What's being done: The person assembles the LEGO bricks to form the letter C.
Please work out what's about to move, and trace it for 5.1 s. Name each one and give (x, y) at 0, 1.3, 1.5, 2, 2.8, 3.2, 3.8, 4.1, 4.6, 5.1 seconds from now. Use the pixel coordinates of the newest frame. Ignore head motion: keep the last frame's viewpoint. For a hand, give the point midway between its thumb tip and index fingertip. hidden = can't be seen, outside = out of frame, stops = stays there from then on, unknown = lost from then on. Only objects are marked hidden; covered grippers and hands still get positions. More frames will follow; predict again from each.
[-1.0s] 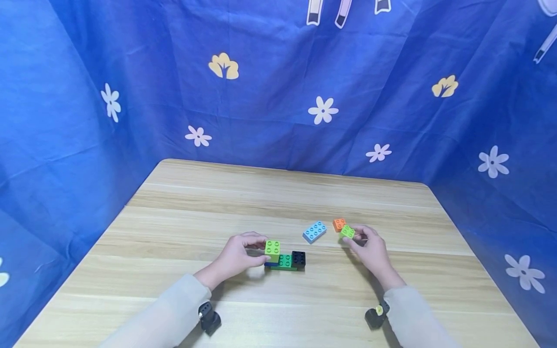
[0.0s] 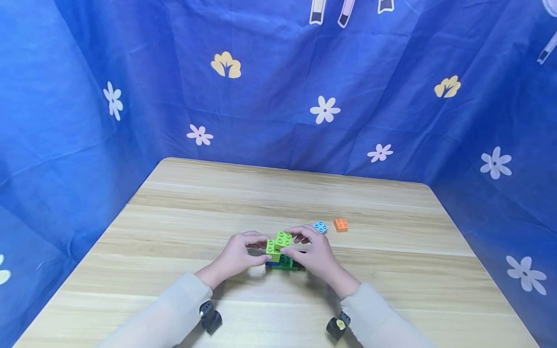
long light blue brick: (320, 227) (320, 227) (320, 227) (320, 227) (320, 227) (314, 230) (314, 235) (313, 235) (304, 225) (291, 236)
right hand: (268, 242) (259, 245) (260, 245) (260, 245) (287, 226) (300, 228) (300, 235) (298, 236) (288, 227) (275, 239)

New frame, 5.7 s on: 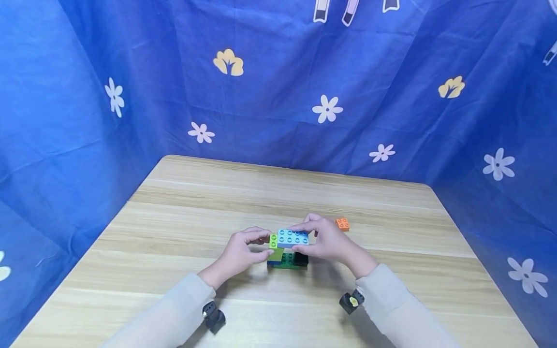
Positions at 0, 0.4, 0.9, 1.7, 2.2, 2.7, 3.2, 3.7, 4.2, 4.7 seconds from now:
small orange square brick: (343, 224) (343, 224) (343, 224) (343, 224) (343, 224) (343, 225) (342, 226) (335, 231) (321, 242) (312, 250)
left hand: (258, 246) (258, 246) (268, 239) stops
right hand: (276, 241) (277, 243) (277, 243) (295, 231) (322, 227) (327, 225) (328, 226) (321, 231) (304, 242) (292, 250)

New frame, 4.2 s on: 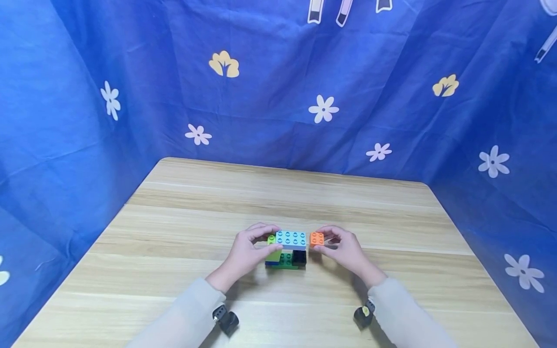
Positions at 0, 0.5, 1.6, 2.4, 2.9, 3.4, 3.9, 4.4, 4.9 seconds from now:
small lime green square brick: (272, 241) (272, 241) (272, 241) (272, 241) (272, 241) (272, 242) (272, 240) (275, 227) hidden
long light blue brick: (291, 240) (291, 240) (291, 240) (291, 240) (291, 240) (290, 240) (290, 234) (290, 220) hidden
small orange square brick: (317, 240) (307, 247) (308, 245) (306, 244) (307, 246) (305, 248) (304, 244) (301, 229) hidden
left hand: (266, 239) (267, 239) (267, 239) (266, 240) (265, 239) (254, 250) (253, 254) (253, 241) unknown
right hand: (302, 242) (290, 249) (288, 247) (288, 247) (287, 246) (291, 248) (291, 244) (289, 232) unknown

